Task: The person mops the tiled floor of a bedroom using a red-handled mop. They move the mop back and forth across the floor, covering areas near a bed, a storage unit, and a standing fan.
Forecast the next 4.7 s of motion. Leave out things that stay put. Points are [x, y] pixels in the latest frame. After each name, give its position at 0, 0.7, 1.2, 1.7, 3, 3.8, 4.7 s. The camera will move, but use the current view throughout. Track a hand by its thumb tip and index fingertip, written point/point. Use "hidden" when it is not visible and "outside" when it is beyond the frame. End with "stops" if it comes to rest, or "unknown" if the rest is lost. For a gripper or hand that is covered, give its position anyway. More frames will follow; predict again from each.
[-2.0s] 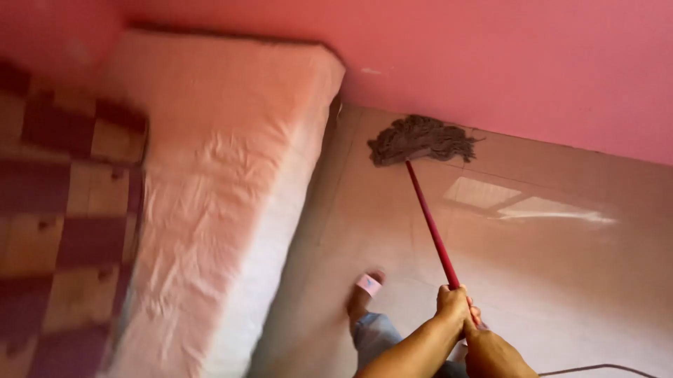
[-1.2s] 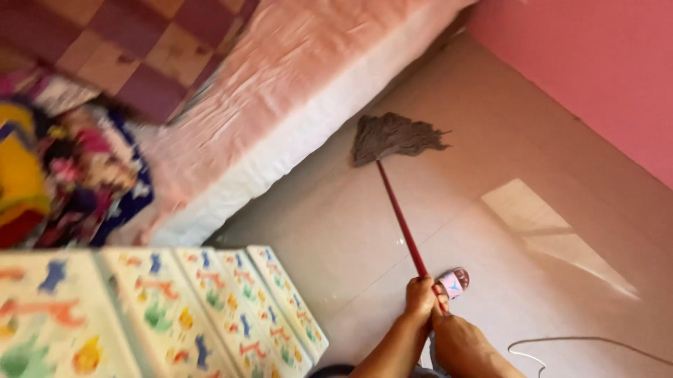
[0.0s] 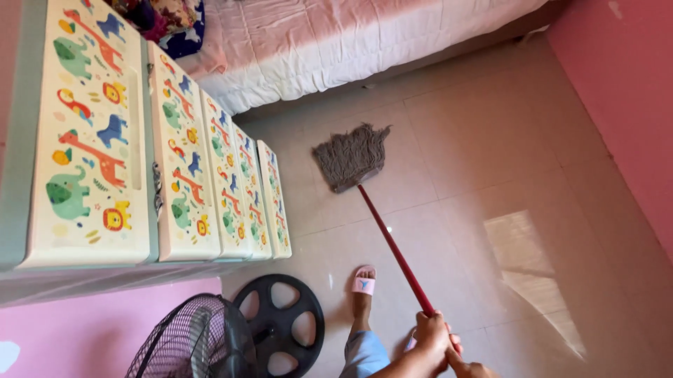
red-handled string mop: [386, 234] [340, 158] [370, 231] [352, 201] [444, 240] [423, 159] [432, 216]
left hand: [432, 313]/[438, 318] [364, 204]/[369, 210] [404, 293]/[410, 298] [388, 272]/[393, 276] [480, 326]/[479, 335] [433, 211]/[440, 216] [454, 285]/[457, 293]
right hand: [449, 361]/[432, 323] [373, 243]/[363, 223] [419, 319]/[416, 319] [399, 307]/[390, 286] unknown

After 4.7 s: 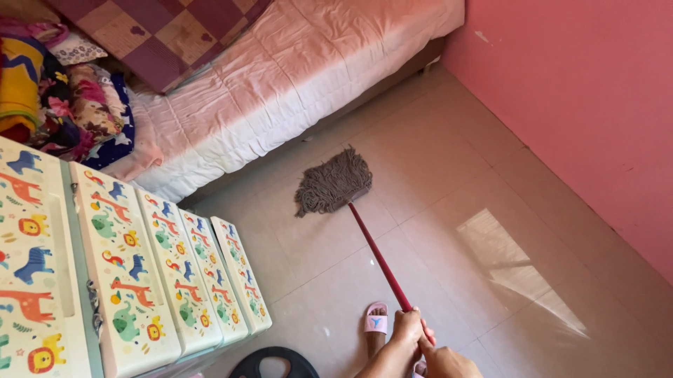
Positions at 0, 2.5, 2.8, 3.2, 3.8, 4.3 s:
red-handled string mop: [374, 248] [348, 229] [371, 256] [364, 238] [351, 206] [363, 239]
left hand: [413, 308]/[418, 314] [381, 304]/[397, 318] [421, 319]/[429, 331] [406, 296]/[416, 305] [384, 245]/[392, 252] [402, 296]/[409, 303]
right hand: [421, 367]/[419, 326] [413, 313]/[420, 303] [432, 375]/[427, 338] [413, 348]/[406, 310] [386, 278]/[379, 260] [410, 348]/[407, 309]

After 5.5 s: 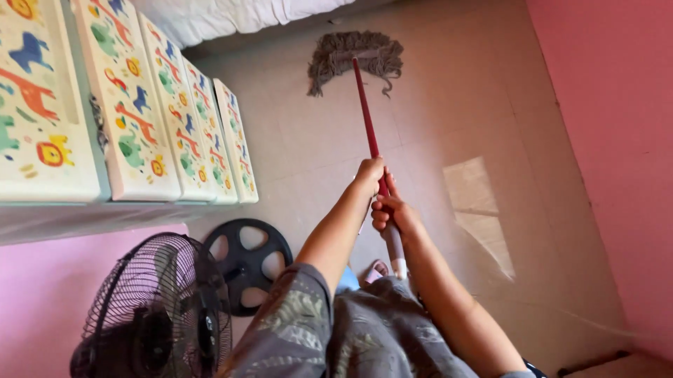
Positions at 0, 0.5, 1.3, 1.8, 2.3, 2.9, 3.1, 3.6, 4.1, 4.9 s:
red-handled string mop: [367, 113] [365, 177] [367, 108] [376, 145] [379, 132] [383, 64] [409, 79] [490, 145] [472, 66] [533, 73]
left hand: [384, 156]/[389, 168] [401, 212]/[400, 230] [391, 147]/[392, 157] [397, 190]/[396, 198] [394, 172]/[395, 184] [398, 120]/[391, 127] [424, 140]/[414, 145] [513, 208]/[508, 214] [479, 123]/[467, 129] [553, 140]/[536, 148]
right hand: [379, 198]/[384, 177] [405, 270]/[400, 235] [390, 199]/[389, 211] [404, 261]/[398, 265] [398, 231]/[383, 223] [400, 154]/[401, 152] [444, 181]/[437, 167] [581, 300]/[549, 261] [525, 161]/[512, 147] [642, 185]/[606, 167]

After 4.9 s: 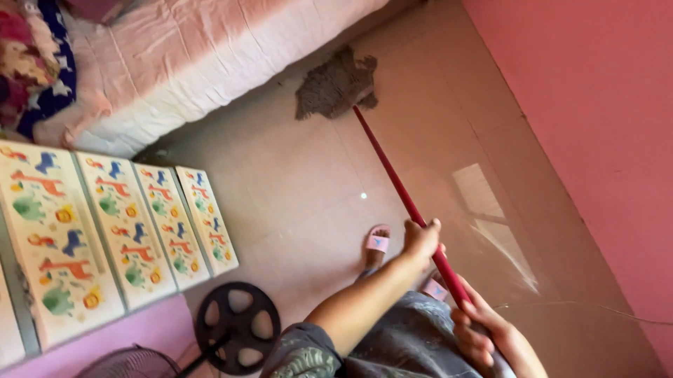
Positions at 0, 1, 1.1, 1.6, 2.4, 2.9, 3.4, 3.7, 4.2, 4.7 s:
red-handled string mop: [387, 165] [393, 115] [390, 106] [420, 110] [513, 176] [472, 62] [534, 106] [593, 168] [564, 85] [545, 43]
left hand: [434, 220]/[425, 225] [429, 162]/[417, 168] [424, 152]/[412, 159] [463, 166]/[449, 173] [553, 222]/[532, 228] [509, 117]/[487, 126] [594, 166]/[572, 175] [664, 233]/[637, 240] [604, 141]/[575, 149] [580, 101]/[555, 110]
right hand: [465, 305]/[448, 273] [448, 219]/[442, 200] [444, 205]/[436, 188] [506, 224]/[489, 205] [646, 322]/[615, 288] [567, 161]/[552, 147] outside/[655, 218] outside outside/[658, 183] [652, 146]/[631, 133]

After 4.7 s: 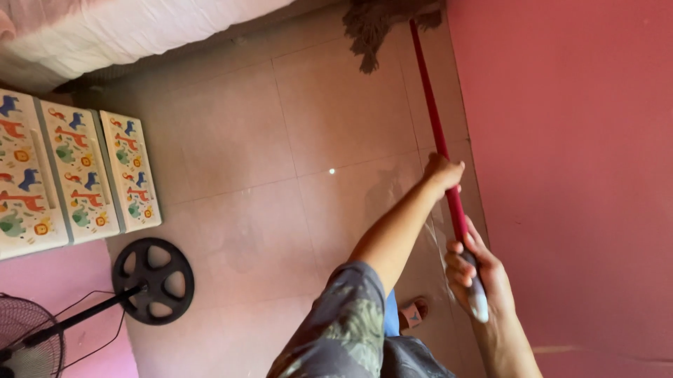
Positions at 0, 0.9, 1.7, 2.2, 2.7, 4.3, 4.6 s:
red-handled string mop: [429, 92] [483, 301] [438, 122] [435, 209] [444, 302] [385, 277] [375, 317]
left hand: [462, 158]/[443, 159] outside [462, 185]/[443, 186] [466, 273]/[452, 274] outside [419, 377]/[407, 377] outside
right hand: [467, 238]/[462, 217] outside [461, 271]/[458, 244] outside/[468, 357] unknown

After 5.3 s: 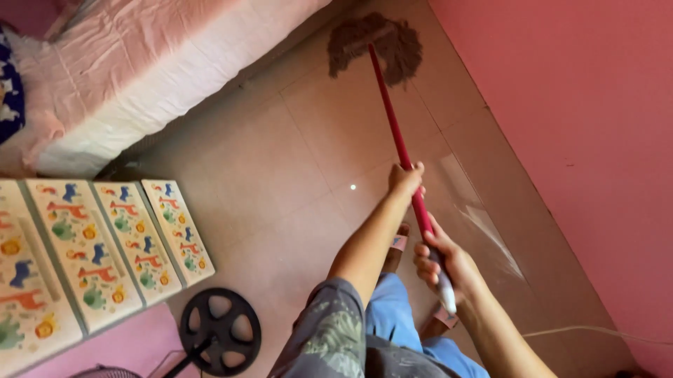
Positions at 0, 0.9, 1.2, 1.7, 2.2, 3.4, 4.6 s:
red-handled string mop: [389, 107] [429, 258] [429, 283] [382, 160] [357, 106] [381, 276] [328, 238]
left hand: [421, 163]/[417, 172] [492, 351]/[478, 353] outside [420, 215]/[415, 224] [389, 173]/[380, 178] [437, 341]/[427, 346] [375, 305]/[373, 312]
right hand: [427, 235]/[425, 210] outside outside [421, 309]/[417, 276] [379, 242]/[381, 220] outside outside

